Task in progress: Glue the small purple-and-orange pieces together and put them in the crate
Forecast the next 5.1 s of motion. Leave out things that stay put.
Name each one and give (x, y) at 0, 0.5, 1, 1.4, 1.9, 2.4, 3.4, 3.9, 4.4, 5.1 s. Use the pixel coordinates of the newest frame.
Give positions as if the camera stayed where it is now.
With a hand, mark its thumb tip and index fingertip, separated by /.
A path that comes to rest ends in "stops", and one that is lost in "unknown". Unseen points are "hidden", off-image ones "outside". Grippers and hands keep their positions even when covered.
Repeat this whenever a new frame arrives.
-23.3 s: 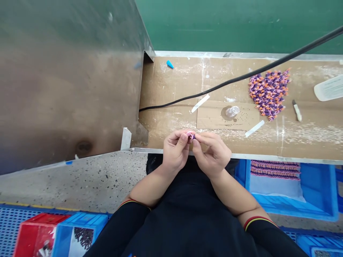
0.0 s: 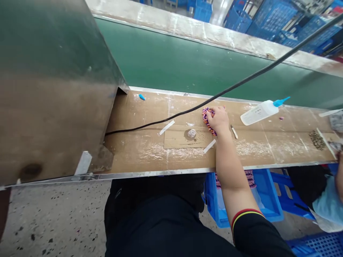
small purple-and-orange piece: hidden hidden (197, 123) (195, 128) (194, 130) (203, 129) (209, 124) (173, 152) (169, 148) (164, 147)
small pink piece: hidden hidden (103, 186) (172, 153) (175, 152) (173, 151) (169, 150) (166, 149) (164, 147) (162, 147)
right hand: (206, 112)/(206, 111) (206, 112)/(205, 113) (198, 123)/(199, 124) (196, 129)/(196, 131) (195, 130)/(193, 133) (204, 130)/(202, 131) (208, 125)/(209, 125) (175, 152)/(175, 153) (170, 150)/(170, 149) (165, 149)/(162, 148)

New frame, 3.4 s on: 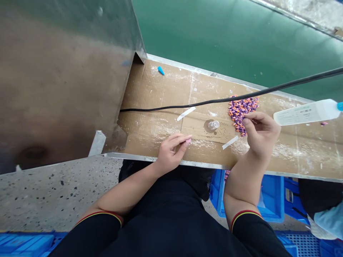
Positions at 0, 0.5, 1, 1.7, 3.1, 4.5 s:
small purple-and-orange piece: (243, 118) (194, 145) (190, 140) (184, 137) (189, 139) (225, 185)
small pink piece: (189, 141) (186, 140) (184, 137) (181, 136) (188, 138) (225, 184)
left hand: (188, 143)/(194, 137) (186, 141)/(187, 139) (182, 138)/(184, 136) (177, 135)/(180, 135) (184, 145)/(190, 140) (190, 146)/(185, 143)
right hand: (242, 119)/(242, 120) (198, 146)/(197, 147) (191, 142)/(190, 140) (184, 140)/(181, 137) (190, 143)/(187, 141) (226, 187)/(224, 184)

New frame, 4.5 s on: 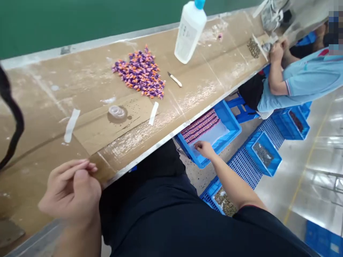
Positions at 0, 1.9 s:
right hand: (196, 147)/(194, 146) (115, 70)/(114, 67)

